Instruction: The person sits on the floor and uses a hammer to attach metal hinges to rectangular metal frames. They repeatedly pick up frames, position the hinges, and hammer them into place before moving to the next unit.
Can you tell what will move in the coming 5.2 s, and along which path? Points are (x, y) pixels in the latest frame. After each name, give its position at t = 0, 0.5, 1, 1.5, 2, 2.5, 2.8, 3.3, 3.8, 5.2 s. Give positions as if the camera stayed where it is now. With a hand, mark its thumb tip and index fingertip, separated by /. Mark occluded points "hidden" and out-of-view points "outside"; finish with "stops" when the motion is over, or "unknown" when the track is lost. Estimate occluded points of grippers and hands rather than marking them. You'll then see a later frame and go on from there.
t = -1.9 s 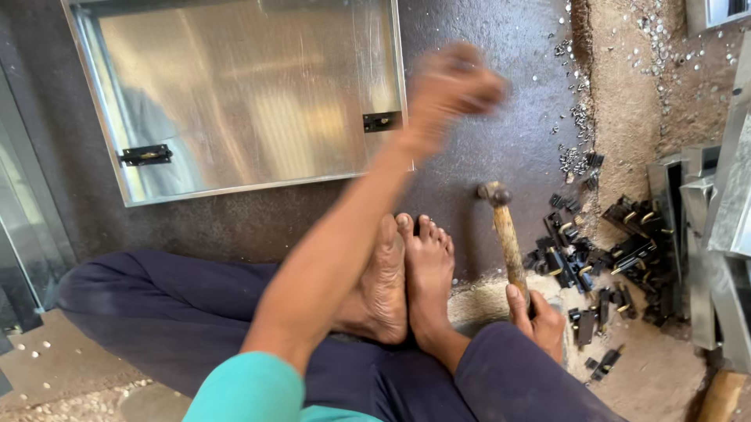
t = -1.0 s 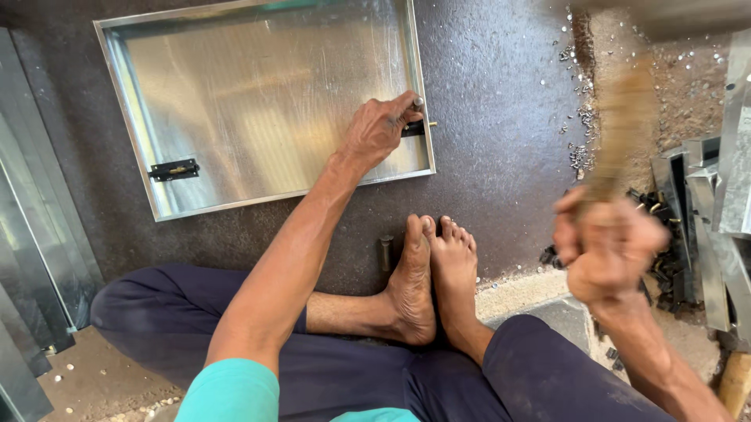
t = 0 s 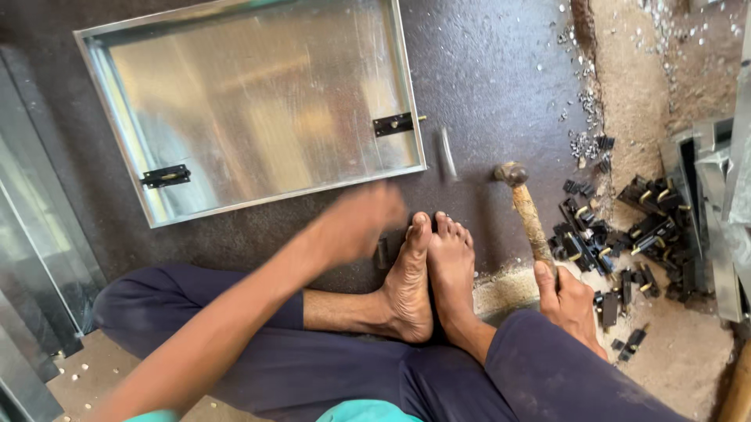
wooden-handled ball-peen hammer: (530, 223) (453, 210) (473, 190) (564, 76) (629, 138) (536, 239) (542, 217) (542, 217) (542, 217) (453, 148)
shiny metal tray frame with two latches: (252, 108) (252, 108) (252, 108) (252, 108) (252, 108) (252, 108) (252, 108) (265, 96) (243, 96) (270, 100)
thick dark bolt-shaped punch: (381, 251) (367, 124) (400, 80) (412, 92) (411, 84) (533, 252) stops
small pointed steel punch: hidden hidden hidden hidden hidden (381, 132) (366, 129) (356, 161) (350, 103) hidden
left hand: (373, 227)/(399, 217) (374, 129)/(366, 110) (391, 86)/(397, 68) (396, 94)/(410, 78) (398, 90)/(408, 71) (409, 135)/(411, 117) (392, 132)/(384, 110) (384, 169)/(364, 156) (379, 124)/(352, 120) (388, 151)/(382, 139)
right hand: (540, 265)/(546, 290) (482, 257)/(491, 274) (506, 251)/(513, 272) (592, 194)/(576, 195) (584, 179)/(553, 179) (556, 279)/(566, 275) (571, 120)/(580, 110) (569, 145)/(566, 152) (412, 121)/(430, 81) (482, 193)/(480, 218)

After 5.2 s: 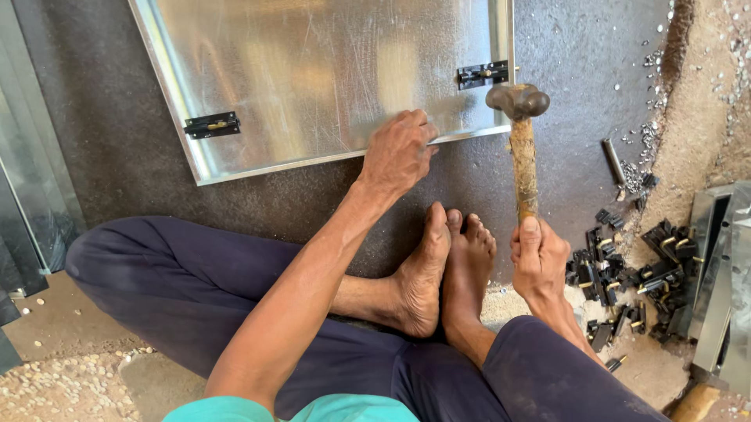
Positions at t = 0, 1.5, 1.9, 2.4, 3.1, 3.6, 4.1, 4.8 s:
wooden-handled ball-peen hammer: (523, 170) (514, 166) (496, 184) (534, 231) (509, 213) (493, 202) stops
shiny metal tray frame with two latches: (334, 64) (337, 54) (337, 54) (337, 54) (256, 58) hidden outside hidden
left hand: (436, 150)/(432, 136) (455, 64)/(461, 47) (460, 70)/(459, 57) (486, 70)/(456, 45) (170, 145)/(191, 145) (553, 143)/(553, 143) (550, 162)/(582, 119) (549, 97)/(546, 67)
right hand: (529, 221)/(514, 244) (525, 216)/(515, 244) (515, 231)/(506, 235) (541, 273)/(556, 272) (413, 185)/(396, 154) (573, 294)/(570, 277) outside outside

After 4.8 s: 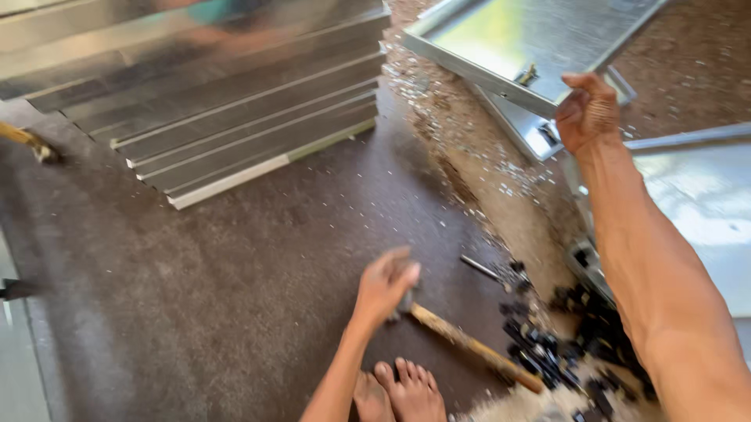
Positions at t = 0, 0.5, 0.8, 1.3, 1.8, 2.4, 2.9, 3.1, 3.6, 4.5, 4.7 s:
wooden-handled ball-peen hammer: (460, 340) (460, 340) (460, 340) (460, 340) (460, 340) (460, 340) (490, 333) (495, 369) (522, 380) stops
shiny metal tray frame with two latches: (540, 29) (537, 38) (504, 198) stops
tarnished metal tray frame: (698, 217) (698, 217) (698, 217) (698, 217) (733, 369) (261, 341) (248, 327) (234, 341) stops
small pointed steel punch: hidden hidden hidden hidden hidden hidden (312, 386) (298, 411) (311, 406) (457, 342) (421, 327)
black latch hinge with brass pin: hidden hidden hidden hidden hidden hidden hidden hidden (595, 328) (475, 331) (394, 316)
left hand: (417, 271)/(410, 250) (341, 274)/(341, 264) (362, 280)/(360, 269) (384, 313)/(386, 301) (602, 377)/(574, 325) outside/(146, 381) (338, 387)/(316, 384) (326, 408)/(302, 405) (337, 405)/(324, 401) (481, 358)/(465, 314) (404, 320)/(405, 308)
right hand: (577, 81)/(589, 87) (527, 113)/(537, 107) (481, 135)/(490, 126) (654, 222)/(677, 217) (610, 415)/(623, 407) (376, 358)/(370, 343) (511, 392)/(519, 377) (532, 415)/(543, 411) (595, 338)/(597, 327) (494, 340)/(497, 330) (466, 272)/(468, 262)

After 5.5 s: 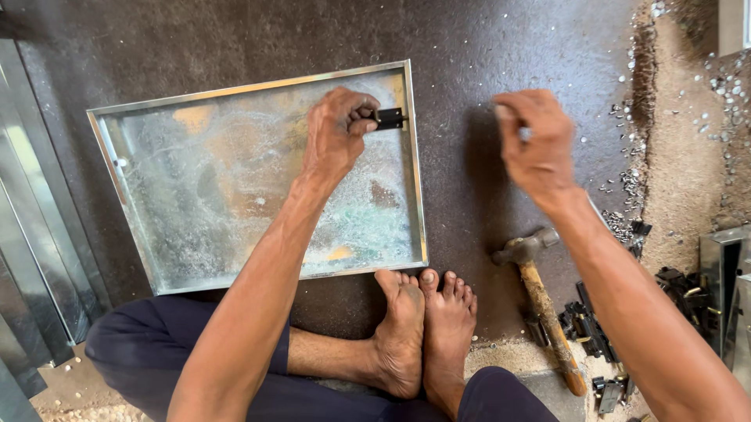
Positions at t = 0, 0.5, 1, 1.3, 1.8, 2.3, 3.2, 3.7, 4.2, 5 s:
wooden-handled ball-peen hammer: (544, 311) (544, 311) (544, 311) (543, 291) (561, 249) (499, 147) outside (533, 211) (508, 150) (613, 232)
slim steel rod punch: (609, 217) (609, 217) (609, 217) (609, 217) (609, 217) (609, 217) (507, 131) (443, 76) (435, 96) (624, 212)
thick dark bolt-shaped punch: (537, 332) (537, 332) (537, 332) (537, 332) (537, 332) (537, 332) (537, 332) (537, 332) (537, 332) (558, 324)
small pointed steel punch: (356, 120) (357, 121) (382, 117) (389, 120) (387, 127) (410, 120) hidden hidden hidden hidden
black latch hinge with brass pin: (386, 118) (384, 105) (405, 97) (419, 102) (410, 124) (412, 121) (435, 135) stops
left hand: (370, 119)/(376, 110) (384, 123)/(380, 104) (410, 113)/(403, 96) (426, 107)/(408, 106) (417, 130)/(407, 116) (419, 120)/(415, 116) (620, 235)/(630, 235) (437, 87)/(441, 61) (431, 100)/(446, 79) (534, 331)/(546, 327)
right hand: (504, 107)/(499, 101) (422, 123)/(433, 119) (436, 115)/(449, 115) (522, 277)/(557, 259) (545, 305)/(557, 280) (498, 213)/(506, 236) (692, 351)/(655, 356) (540, 276)/(529, 302) (526, 225)/(530, 262) (605, 295)/(583, 320)

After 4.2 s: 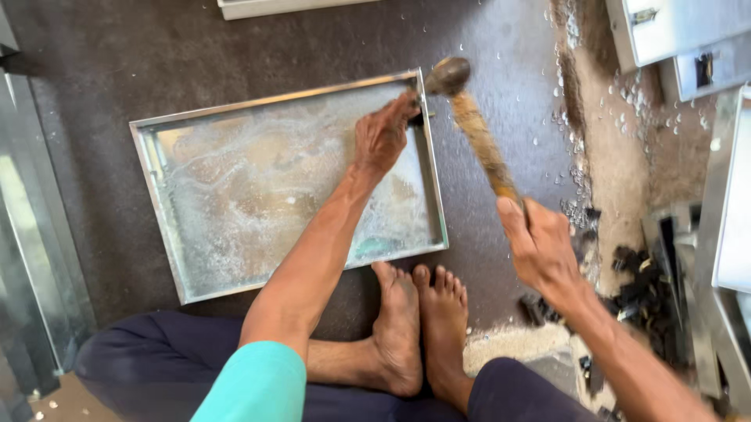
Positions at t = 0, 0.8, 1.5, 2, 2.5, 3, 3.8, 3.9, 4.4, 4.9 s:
wooden-handled ball-peen hammer: (481, 143) (588, 212) (504, 245) (534, 206) (552, 118) (540, 248) (557, 301) stops
tarnished metal tray frame: (291, 188) (291, 188) (291, 188) (291, 188) (291, 188) (291, 188) (291, 188) (291, 188) (277, 197) (271, 193)
slim steel rod punch: (413, 98) (576, 165) stops
thick dark bolt-shaped punch: (530, 309) (549, 302) (398, 64) (434, 81) (424, 70) (437, 112) (566, 181) stops
small pointed steel punch: hidden hidden hidden hidden hidden hidden (324, 270) (322, 275) (318, 278) (259, 233)
left hand: (409, 105)/(421, 85) (524, 309)/(534, 305) (414, 80)/(412, 57) (428, 92)/(431, 65) (417, 85)/(422, 53) (437, 105)/(450, 105) (347, 275)/(336, 261) (348, 274)/(335, 265) (341, 285)/(327, 282) (314, 226)/(293, 229)
right hand: (507, 200)/(515, 235) (581, 263)/(566, 289) (523, 296)/(533, 324) (549, 269)/(542, 284) (537, 199)/(531, 215) (550, 289)/(553, 293) (605, 154)/(610, 154) (602, 178)/(608, 184) (577, 150)/(584, 144) (436, 168)/(434, 154)

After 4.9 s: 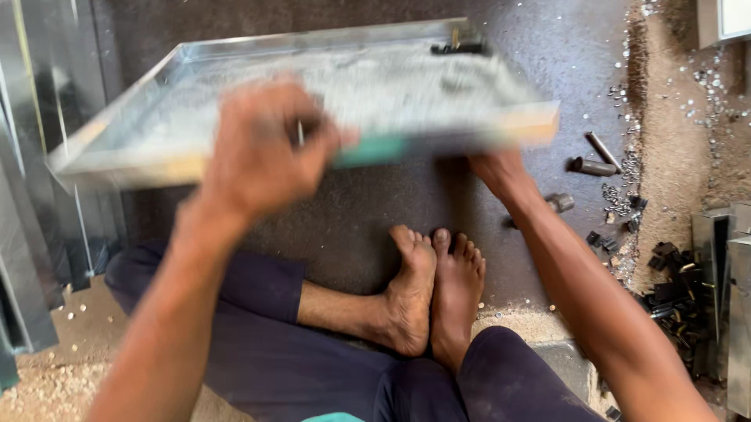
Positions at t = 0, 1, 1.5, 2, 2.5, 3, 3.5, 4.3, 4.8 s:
wooden-handled ball-peen hammer: (549, 206) (566, 251) (507, 125) (505, 127) (522, 109) (661, 138) (571, 163) (566, 186) (569, 136)
tarnished metal tray frame: (311, 103) (344, 114) stops
small pointed steel punch: (298, 131) (363, 152) hidden hidden hidden hidden hidden hidden (442, 50)
black latch hinge with brass pin: (460, 48) (448, 29) stops
left hand: (348, 132)/(327, 135) (382, 147)/(373, 146) (450, 50)/outside (448, 52)/(429, 12) (445, 58)/outside (448, 67)/(433, 1) (447, 67)/outside (446, 35)/(413, 8) (448, 57)/(445, 47)
right hand: (461, 125)/(461, 110) (569, 285)/(583, 287) (507, 183)/(507, 205) (507, 182)/(507, 211) (519, 179)/(515, 207) (555, 176)/(541, 188) (542, 190)/(527, 207) (427, 224)/(441, 205) (569, 196)/(552, 215)

